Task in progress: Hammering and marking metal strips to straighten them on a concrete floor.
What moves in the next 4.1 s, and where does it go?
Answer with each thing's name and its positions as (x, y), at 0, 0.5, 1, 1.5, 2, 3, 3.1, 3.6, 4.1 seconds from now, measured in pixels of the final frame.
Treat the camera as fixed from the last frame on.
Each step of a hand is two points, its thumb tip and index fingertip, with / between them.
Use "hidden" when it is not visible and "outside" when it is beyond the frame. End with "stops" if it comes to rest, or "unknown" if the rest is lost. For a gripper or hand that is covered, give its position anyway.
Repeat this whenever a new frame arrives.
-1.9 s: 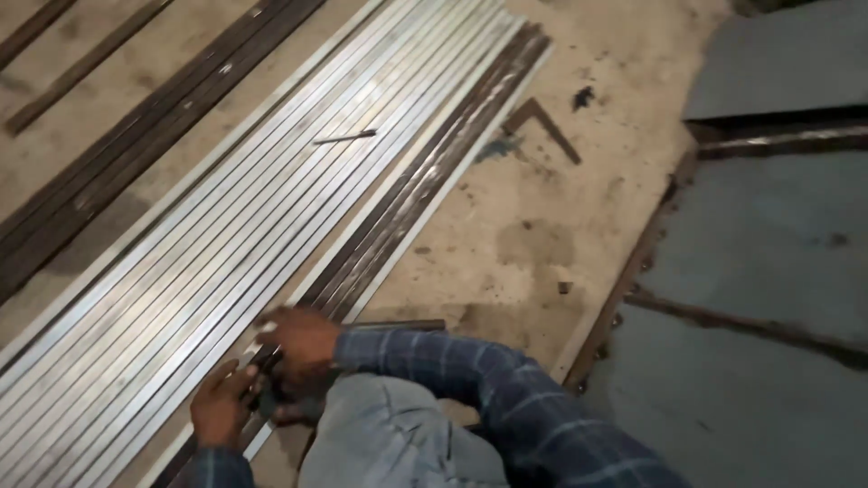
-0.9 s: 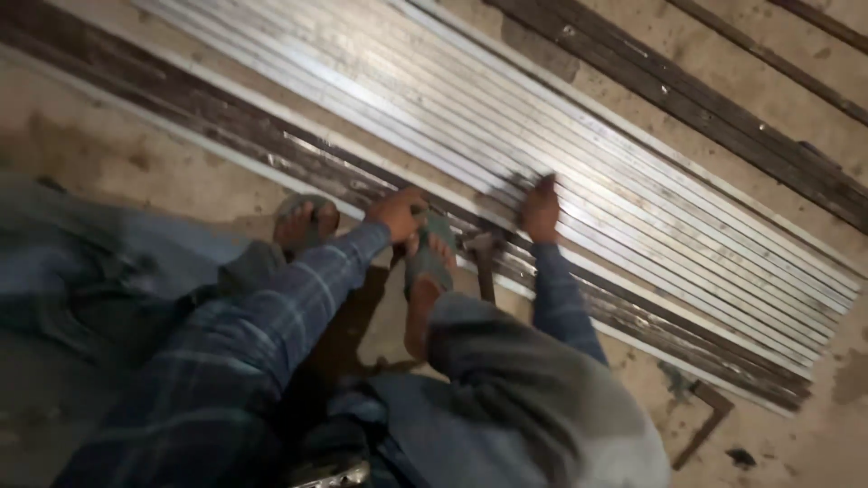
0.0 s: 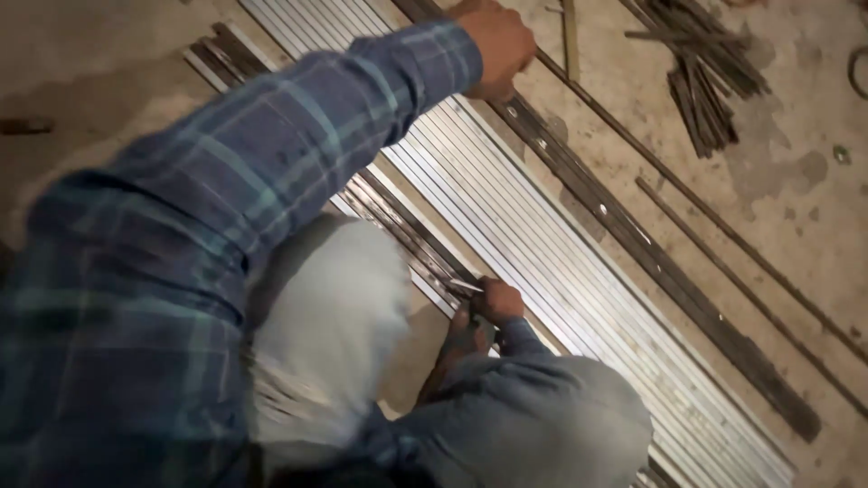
silver marker pen: (465, 285) (482, 214) (229, 197) (377, 165) (565, 125) (588, 261) (590, 264) (594, 278) (638, 339)
blue tape measure: (126, 210) (126, 210) (126, 210) (234, 104) (525, 140) (530, 240) (526, 250) (528, 265) (573, 294)
left hand: (495, 94)/(502, 67) (275, 146)/(275, 128) (170, 221)/(157, 188) (271, 136)/(266, 120) (505, 179)/(503, 167) (491, 258)/(489, 247) (490, 266)/(488, 261) (488, 273)/(486, 268) (544, 302)/(535, 292)
right hand: (477, 294)/(480, 282) (515, 225)/(514, 201) (314, 236)/(324, 223) (404, 139)/(419, 141) (511, 176)/(511, 158) (501, 276)/(505, 280) (505, 284)/(510, 286) (512, 289)/(513, 285) (567, 343)/(580, 336)

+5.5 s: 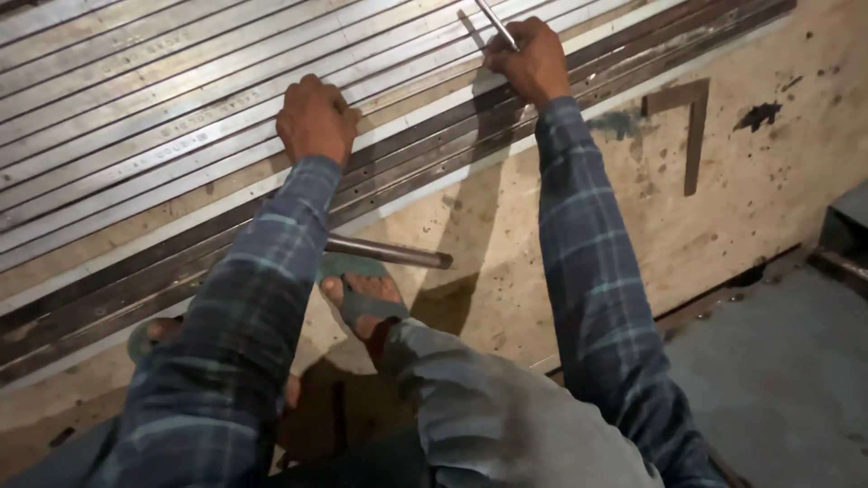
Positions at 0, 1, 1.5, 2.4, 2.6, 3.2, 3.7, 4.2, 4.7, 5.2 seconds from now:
silver marker pen: (496, 23) (502, 22) (455, 39) (545, 51) (528, 65) (434, 167) (402, 171) (396, 165) (393, 167) (391, 172)
left hand: (360, 116)/(342, 119) (360, 110)/(345, 108) (360, 111)/(345, 105) (353, 114)/(338, 108) (355, 116)/(338, 109) (355, 105)/(347, 95) (350, 120)/(345, 109) (353, 122)/(348, 111) (347, 119)/(344, 109) (338, 112)/(337, 108)
right hand: (488, 62)/(495, 52) (486, 55)/(493, 43) (458, 62)/(449, 58) (520, 76)/(512, 72) (511, 89)/(507, 85) (414, 152)/(416, 127) (382, 149)/(389, 135) (383, 149)/(388, 137) (380, 151)/(385, 137) (376, 152)/(379, 141)

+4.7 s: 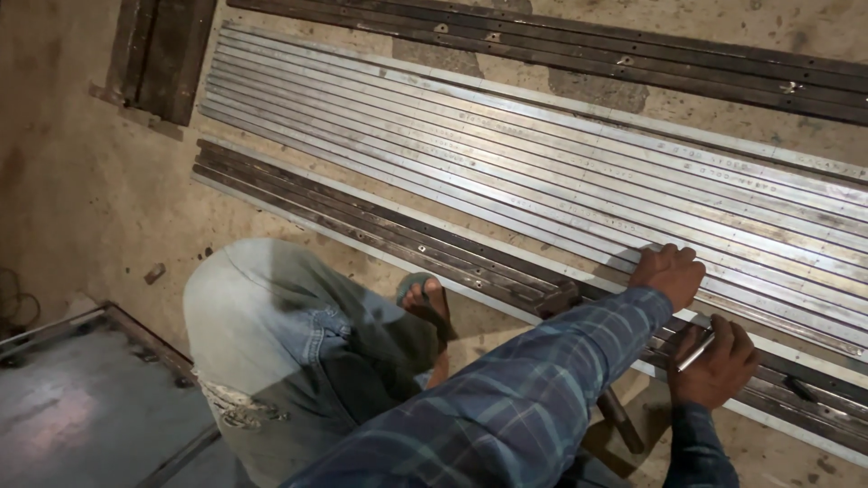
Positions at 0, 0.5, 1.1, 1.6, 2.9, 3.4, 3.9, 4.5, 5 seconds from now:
silver marker pen: (696, 351) (691, 351) (697, 355) (713, 360) (797, 375) (807, 366) (793, 354) (790, 341) (792, 338)
left hand: (688, 290)/(692, 282) (686, 280)/(687, 277) (683, 300)/(683, 285) (700, 302)/(692, 287) (684, 295)/(676, 280) stops
right hand: (696, 330)/(712, 326) (692, 328)/(705, 323) (704, 337)/(729, 324) (717, 337)/(742, 324) (791, 349)/(799, 347) (794, 344)/(805, 339) (777, 330)/(787, 328) (768, 321)/(777, 318) (770, 317)/(778, 314)

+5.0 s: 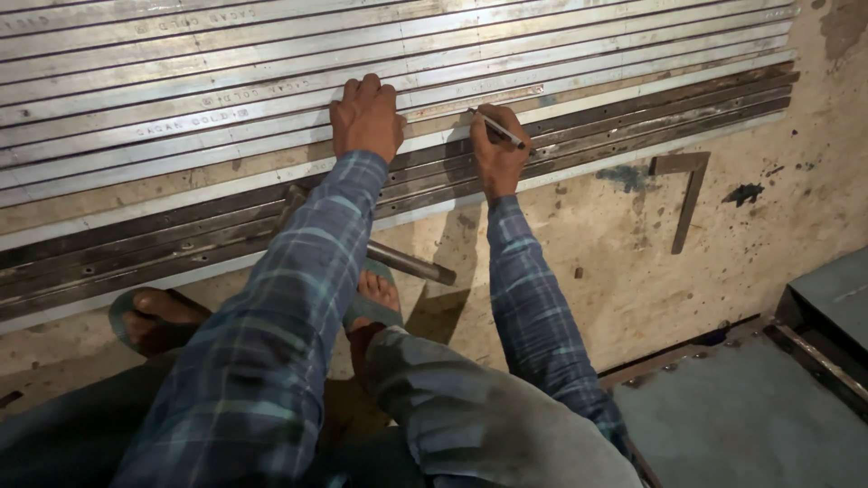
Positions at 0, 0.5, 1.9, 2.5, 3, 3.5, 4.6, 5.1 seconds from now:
silver marker pen: (498, 127) (494, 128) (500, 114) (497, 107) (496, 106) (495, 110) (524, 134) (504, 113)
right hand: (477, 116)/(481, 109) (475, 118)/(477, 111) (475, 113)/(478, 104) (472, 111)/(472, 103) (473, 111)/(472, 103) (472, 111)/(471, 102) (512, 120)/(506, 115) (482, 109)/(485, 98)

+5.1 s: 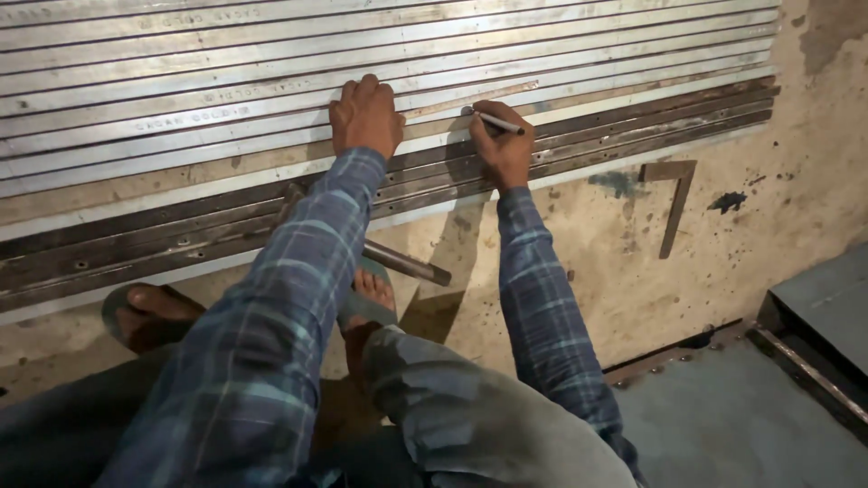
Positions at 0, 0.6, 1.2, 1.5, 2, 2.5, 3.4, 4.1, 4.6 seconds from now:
silver marker pen: (496, 121) (496, 122) (495, 124) (496, 124) (526, 174) (586, 206) (549, 127) (534, 116) (531, 136)
blue tape measure: hidden hidden hidden hidden (390, 112) (382, 107) (366, 96) (359, 106) (347, 121)
left hand: (399, 122)/(387, 110) (401, 123)/(389, 109) (400, 124)/(389, 109) (401, 123)/(390, 108) (405, 116)/(385, 113) (381, 105)/(360, 47) (380, 128)/(385, 90) (372, 125)/(384, 93) (366, 129)/(358, 82)
right hand: (475, 117)/(478, 106) (474, 120)/(474, 110) (473, 121)/(473, 111) (475, 121)/(475, 110) (509, 152)/(509, 141) (593, 186)/(600, 176) (549, 110)/(570, 85) (517, 111)/(538, 88) (525, 126)/(538, 105)

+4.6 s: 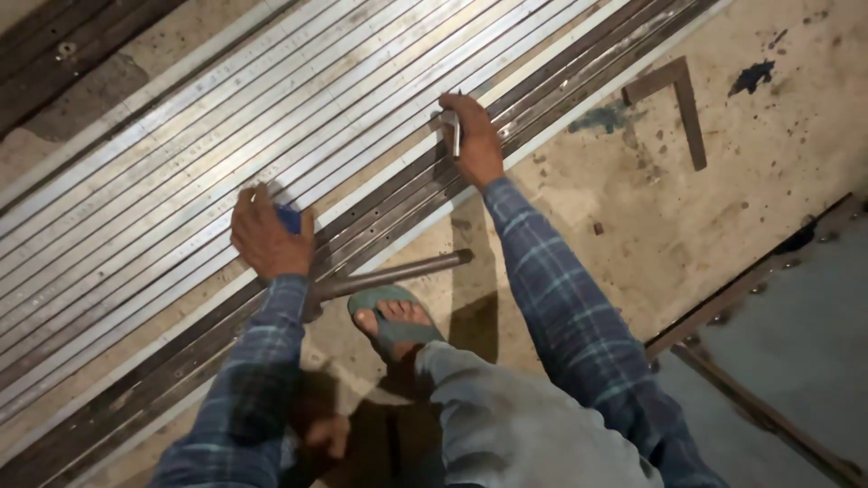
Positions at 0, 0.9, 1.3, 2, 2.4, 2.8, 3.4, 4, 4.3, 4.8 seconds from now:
silver marker pen: (456, 131) (490, 85) (472, 77) (468, 88) (467, 85) (461, 88) (465, 83) (429, 104) stops
blue tape measure: (286, 218) (314, 178) (324, 165) (320, 165) (317, 161) (312, 163) stops
left hand: (309, 212)/(274, 185) (327, 164)/(321, 163) (336, 156)/(328, 158) (336, 157)/(327, 157) (336, 155)/(327, 156) (333, 158)/(324, 160) (323, 159)/(314, 162) stops
right hand: (446, 125)/(443, 102) (454, 83)/(467, 66) (445, 71)/(458, 54) (444, 75)/(456, 64) (443, 73)/(455, 58) (440, 75)/(450, 59) (445, 68)/(449, 42) (404, 109)/(403, 100) stops

